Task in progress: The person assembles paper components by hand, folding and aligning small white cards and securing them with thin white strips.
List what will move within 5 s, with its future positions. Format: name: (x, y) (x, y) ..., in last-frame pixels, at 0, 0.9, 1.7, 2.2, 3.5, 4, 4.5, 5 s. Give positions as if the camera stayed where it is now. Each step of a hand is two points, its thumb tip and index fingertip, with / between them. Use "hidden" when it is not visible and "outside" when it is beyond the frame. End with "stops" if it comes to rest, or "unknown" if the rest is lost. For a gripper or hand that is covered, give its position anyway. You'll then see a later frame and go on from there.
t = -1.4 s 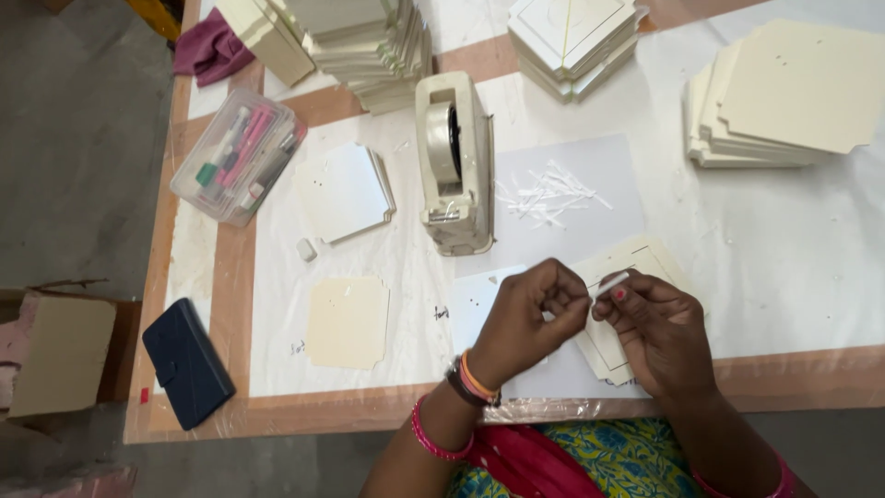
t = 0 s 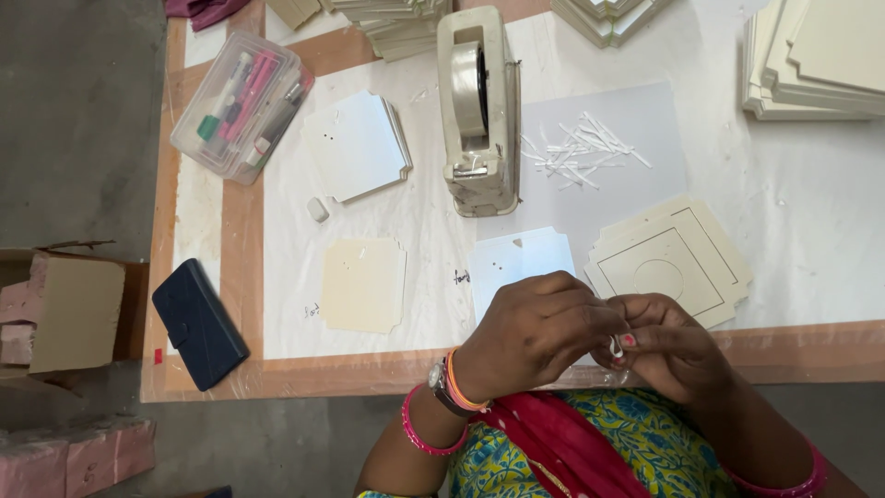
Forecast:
thin white strip: (615, 346) (614, 332) (603, 330) (602, 328) (608, 326) (671, 323) (695, 297) (692, 290)
left hand: (601, 335)/(615, 316) (598, 333)/(600, 325) (592, 347)/(590, 320) (596, 343)/(596, 320) (596, 333)/(586, 326) (596, 306)/(588, 289) (627, 321)/(595, 228) (633, 319)/(594, 230)
right hand: (632, 337)/(601, 337) (612, 352)/(615, 315) (622, 335)/(611, 332) (622, 333)/(609, 326) (614, 336)/(603, 324) (662, 326)/(659, 322) (694, 298)/(683, 293) (690, 290)/(683, 286)

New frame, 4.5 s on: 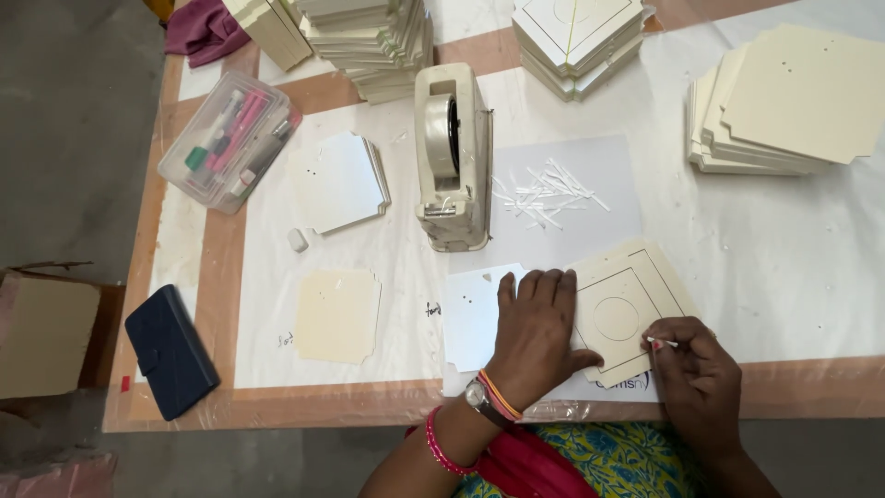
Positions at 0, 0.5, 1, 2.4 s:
thin white strip: (661, 342) (661, 335) (661, 339) (602, 350)
cream card with printed square and circle: (615, 318) (614, 317) (614, 320) (595, 346)
left hand: (598, 364)/(567, 273) (604, 362)/(567, 275) (598, 351)/(574, 272) (579, 371)/(582, 314)
right hand: (661, 342)/(651, 337) (659, 335)/(652, 330) (659, 340)/(652, 334) (598, 342)/(604, 337)

